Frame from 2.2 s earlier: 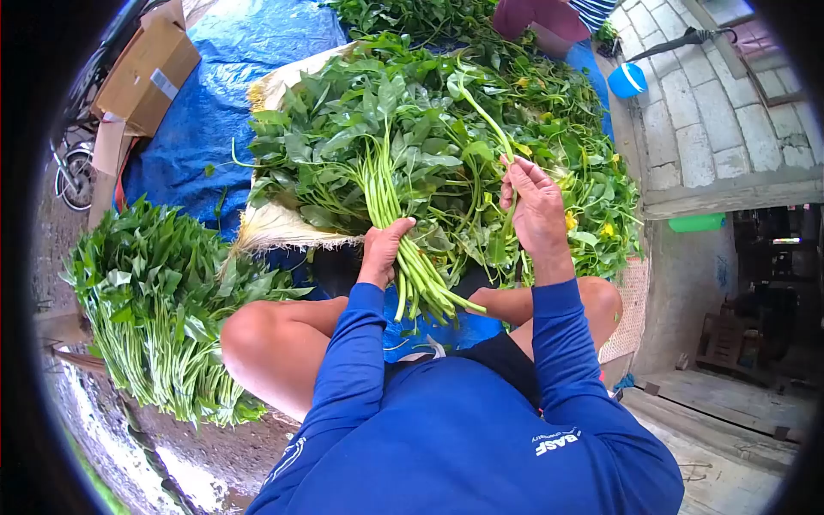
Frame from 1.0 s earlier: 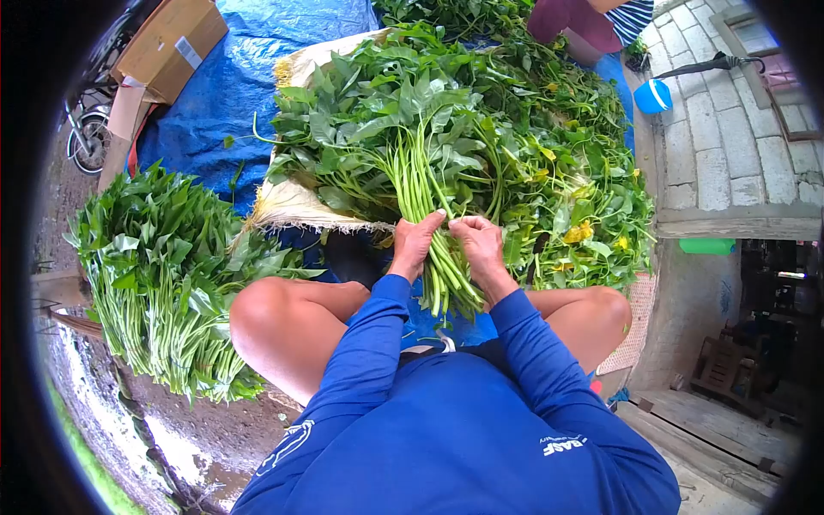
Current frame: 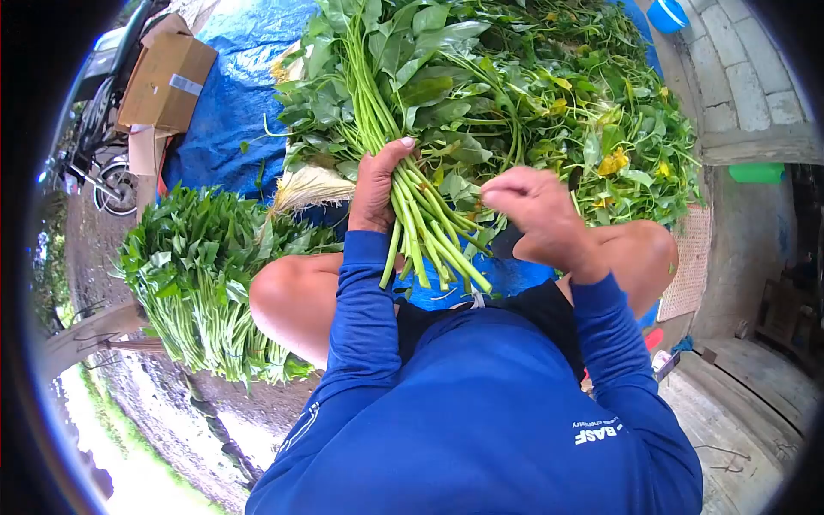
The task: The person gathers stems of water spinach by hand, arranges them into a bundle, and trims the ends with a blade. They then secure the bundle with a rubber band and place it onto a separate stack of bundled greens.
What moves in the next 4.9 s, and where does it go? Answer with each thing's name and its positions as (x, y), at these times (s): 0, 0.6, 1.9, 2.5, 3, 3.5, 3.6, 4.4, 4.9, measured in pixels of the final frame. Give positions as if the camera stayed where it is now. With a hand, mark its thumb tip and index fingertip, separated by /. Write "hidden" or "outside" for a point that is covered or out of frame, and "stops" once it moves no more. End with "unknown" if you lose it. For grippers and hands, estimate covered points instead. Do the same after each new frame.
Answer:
bundle of water spinach: (377, 129) (382, 126) (341, 119) (359, 120) (362, 121) (376, 120) (373, 116) (368, 122) (378, 125)
water spinach stem: hidden hidden (526, 128) (505, 83) (550, 23) (389, 122) (384, 116) hidden hidden
water spinach stem: hidden hidden hidden hidden hidden hidden hidden (509, 35) (532, 42)
left hand: (408, 142)/(412, 149) (416, 152)/(422, 146) (384, 140)/(378, 143) (393, 131)/(390, 138) (402, 139)/(401, 141) (414, 137)/(414, 135) (411, 136)/(413, 132) (407, 137)/(404, 137) (416, 142)/(411, 139)
right hand: (491, 194)/(487, 196) (458, 192)/(455, 175) (463, 163)/(461, 184) (514, 113)/(517, 112) (573, 62)/(569, 57) (435, 167)/(429, 157) (435, 159)/(430, 152) (528, 63)/(533, 42) (565, 53)/(565, 74)

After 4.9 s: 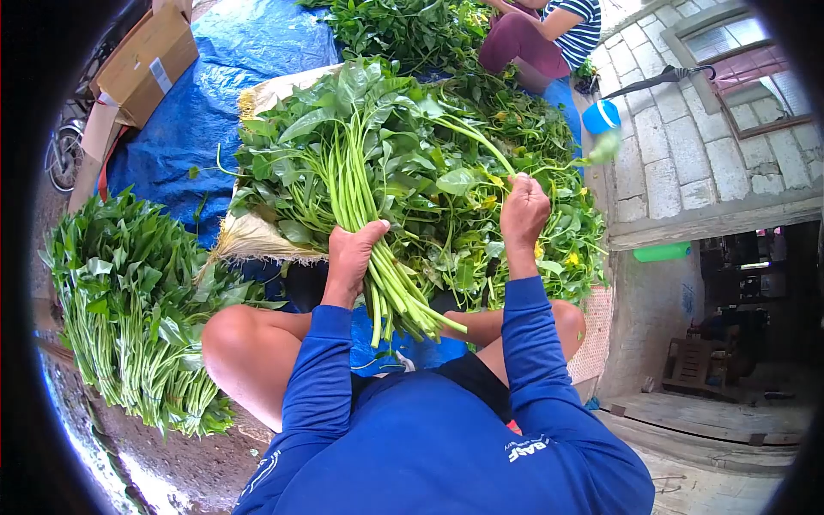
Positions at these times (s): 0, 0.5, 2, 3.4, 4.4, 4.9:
bundle of water spinach: (353, 200) (355, 205) (368, 207) (366, 208) (343, 192) (343, 193)
water spinach stem: hidden hidden hidden hidden (448, 204) (498, 186)
left hand: (385, 224)/(378, 220) (385, 231)/(381, 228) (381, 230)/(386, 233) (381, 230)/(387, 231) (367, 209)/(364, 214) (371, 211)/(370, 215)
right hand: (522, 170)/(515, 185) (509, 179)/(502, 181) (435, 247)/(431, 241) (425, 286)/(417, 275) (444, 221)/(450, 223) (502, 207)/(498, 201)

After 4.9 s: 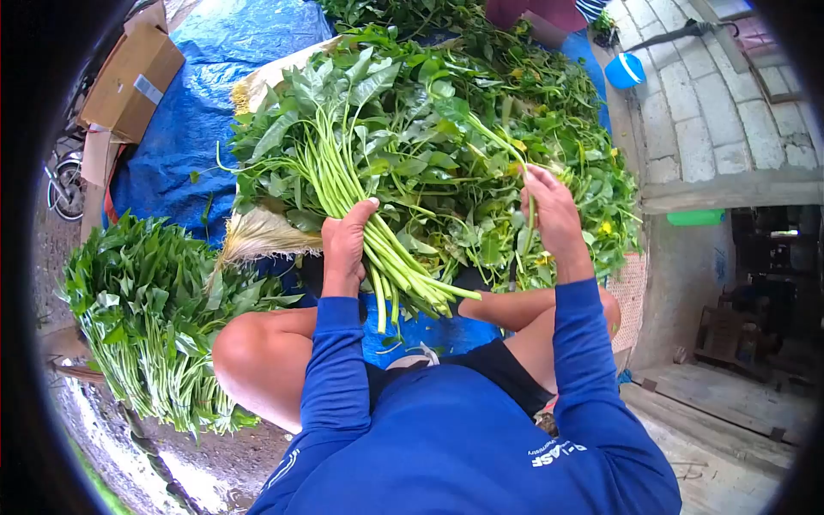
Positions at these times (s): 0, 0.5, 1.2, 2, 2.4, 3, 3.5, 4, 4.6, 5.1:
bundle of water spinach: (339, 183) (349, 193) (367, 199) (402, 207) (339, 191) (276, 187) (310, 183) (363, 196) (373, 216) (277, 176)
water spinach stem: (518, 157) (520, 163) (411, 203) hidden hidden hidden hidden hidden hidden hidden
water spinach stem: hidden hidden hidden hidden hidden (362, 209) (494, 112) (390, 198) hidden hidden
left hand: (372, 200)/(372, 202) (383, 210)/(383, 212) (400, 219)/(399, 215) (415, 254)/(401, 245) (371, 223)/(361, 213) (316, 200)/(304, 189) (350, 204)/(345, 196) (391, 214)/(392, 207) (402, 235)/(398, 235) (319, 190)/(309, 186)
right hand: (524, 181)/(519, 174) (544, 190)/(537, 186) (427, 231)/(425, 224) (448, 167)/(449, 173) (456, 132)/(452, 135) (386, 206)/(388, 202) (507, 152)/(500, 140) (406, 224)/(405, 215) (407, 258)/(411, 260) (433, 189)/(429, 185)

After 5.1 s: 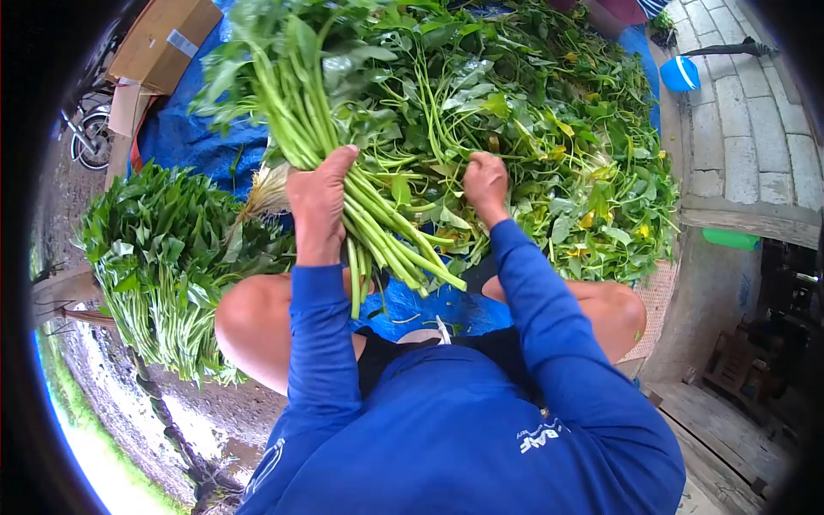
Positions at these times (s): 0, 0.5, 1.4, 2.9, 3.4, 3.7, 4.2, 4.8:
bundle of water spinach: (306, 131) (315, 139) (343, 149) (361, 153) (328, 151) (339, 158) (355, 165) (327, 166)
water spinach stem: (444, 135) (436, 123) (571, 81) hidden hidden hidden hidden hidden
left hand: (351, 149)/(341, 144) (361, 166)/(352, 158) (384, 169)/(381, 163) (400, 175)/(393, 168) (355, 172)/(362, 175) (361, 182)/(380, 173) (381, 200)/(392, 182) (345, 186)/(366, 176)
right hand: (473, 162)/(470, 157) (446, 149)/(450, 146) (588, 115)/(568, 97) (439, 259)/(439, 245) (573, 251)/(561, 231) (568, 330)/(559, 318) (456, 304)/(446, 292) (516, 316)/(518, 308)

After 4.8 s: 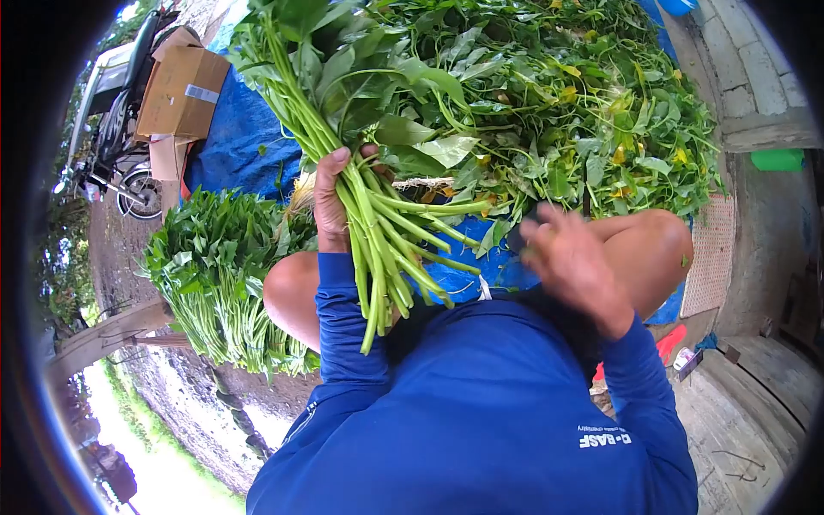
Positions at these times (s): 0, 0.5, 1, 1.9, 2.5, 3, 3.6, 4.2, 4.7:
bundle of water spinach: (322, 139) (354, 131) (345, 134) (379, 115) (379, 115) (391, 120) (354, 136) (300, 139) (362, 130)
water spinach stem: hidden hidden hidden hidden hidden hidden hidden (442, 105) (493, 35)
left hand: (337, 149)/(358, 141) (372, 149)/(391, 143) (376, 149)/(390, 153) (418, 163)/(412, 147) (419, 165)/(416, 145) (426, 163)/(415, 144) (387, 158)/(378, 150) (331, 140)/(330, 142) (390, 139)/(398, 143)
right hand: (531, 242)/(531, 233) (459, 184)/(452, 160) (520, 217)/(508, 200) (405, 19)/(407, 19) (422, 33)/(424, 30) (424, 78)/(420, 67) (505, 36)/(503, 35) (454, 125)/(461, 124) (510, 44)/(502, 41)

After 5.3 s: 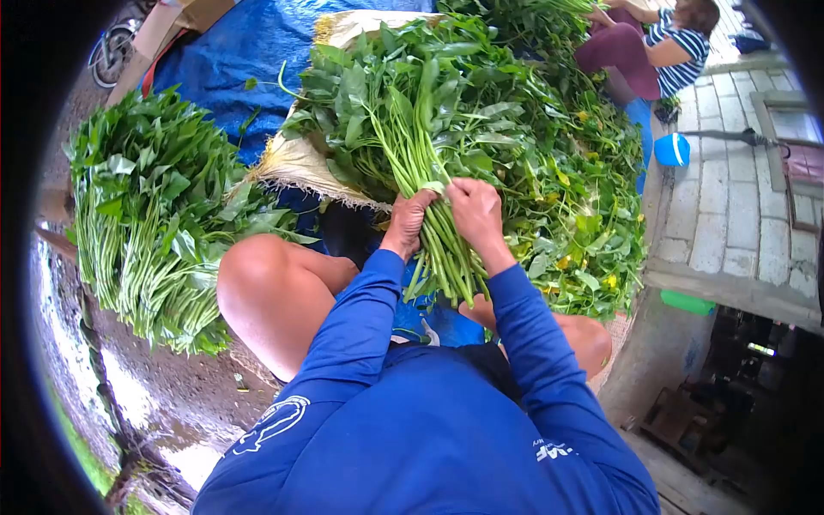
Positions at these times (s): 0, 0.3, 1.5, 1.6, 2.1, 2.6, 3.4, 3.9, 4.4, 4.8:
bundle of water spinach: (412, 161) (413, 175) (368, 129) (372, 131) (383, 127) (420, 127) (419, 169) (425, 163) (435, 155) (456, 167)
water spinach stem: hidden hidden (452, 145) (451, 143) (520, 142) (558, 133) (443, 177) hidden hidden hidden
left hand: (438, 188)/(438, 179) (435, 194)/(435, 192) (389, 152)/(386, 144) (394, 155)/(390, 148) (407, 155)/(401, 144) (447, 158)/(442, 151) (440, 197)/(438, 193) (443, 191)/(445, 195) (452, 194)/(457, 194) (480, 215)/(483, 188)
right hand: (449, 187)/(450, 185) (443, 209)/(442, 208) (455, 175)/(454, 172) (449, 171)/(451, 169) (519, 180)/(516, 173) (550, 178)/(552, 173) (451, 200)/(452, 203) (471, 222)/(465, 221) (579, 290)/(578, 272) (551, 324)/(544, 312)

